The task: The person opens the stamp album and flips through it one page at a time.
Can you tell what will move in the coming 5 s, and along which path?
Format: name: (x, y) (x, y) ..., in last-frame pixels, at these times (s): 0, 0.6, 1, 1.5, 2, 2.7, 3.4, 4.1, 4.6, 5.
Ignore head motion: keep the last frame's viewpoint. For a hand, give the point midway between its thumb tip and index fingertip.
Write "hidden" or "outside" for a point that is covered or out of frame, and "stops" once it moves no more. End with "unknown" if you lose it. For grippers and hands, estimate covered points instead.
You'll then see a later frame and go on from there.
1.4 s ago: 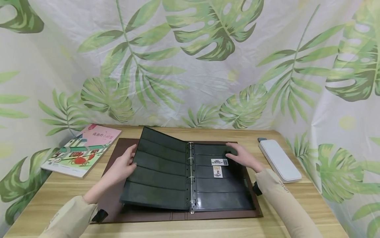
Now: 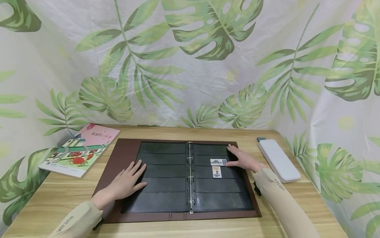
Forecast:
black album page with two white stamps: (221, 177) (221, 177) (221, 177) (221, 176) (221, 177) (221, 175) (221, 174) (222, 168) (221, 166) (219, 164)

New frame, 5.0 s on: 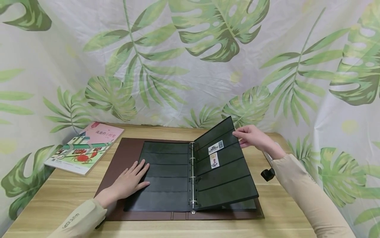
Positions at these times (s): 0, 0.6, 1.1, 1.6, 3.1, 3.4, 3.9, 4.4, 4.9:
black album page with two white stamps: (223, 165) (222, 163) (219, 160) (212, 157) (172, 161) (164, 165) (160, 170) (160, 174) (161, 175)
left hand: (143, 173) (144, 173) (144, 173) (162, 161) (157, 132) (143, 141) (132, 152) (132, 162) (134, 166)
right hand: (227, 137) (223, 130) (217, 126) (206, 122) (187, 137) (197, 144) (216, 151) (222, 154) (222, 154)

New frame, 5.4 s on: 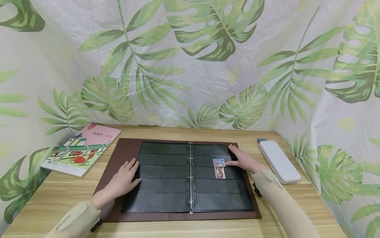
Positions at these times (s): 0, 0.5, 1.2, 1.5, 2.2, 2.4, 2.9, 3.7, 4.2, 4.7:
black album page with blue and red stamps: (222, 177) (221, 178) (219, 176) (220, 175) (220, 169) (219, 169) (215, 165) (208, 159) (206, 160) (207, 163)
right hand: (220, 154) (219, 152) (228, 147) (230, 156) (228, 141) (226, 139) (222, 133) (214, 124) (202, 119) (191, 119)

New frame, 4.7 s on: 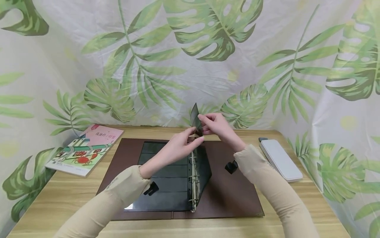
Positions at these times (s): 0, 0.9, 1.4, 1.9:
black album page with blue and red stamps: (200, 155) (169, 160) (160, 167) (159, 171)
left hand: (194, 132) (154, 133) (136, 146) (129, 157)
right hand: (191, 119) (197, 138) (214, 150) (215, 155)

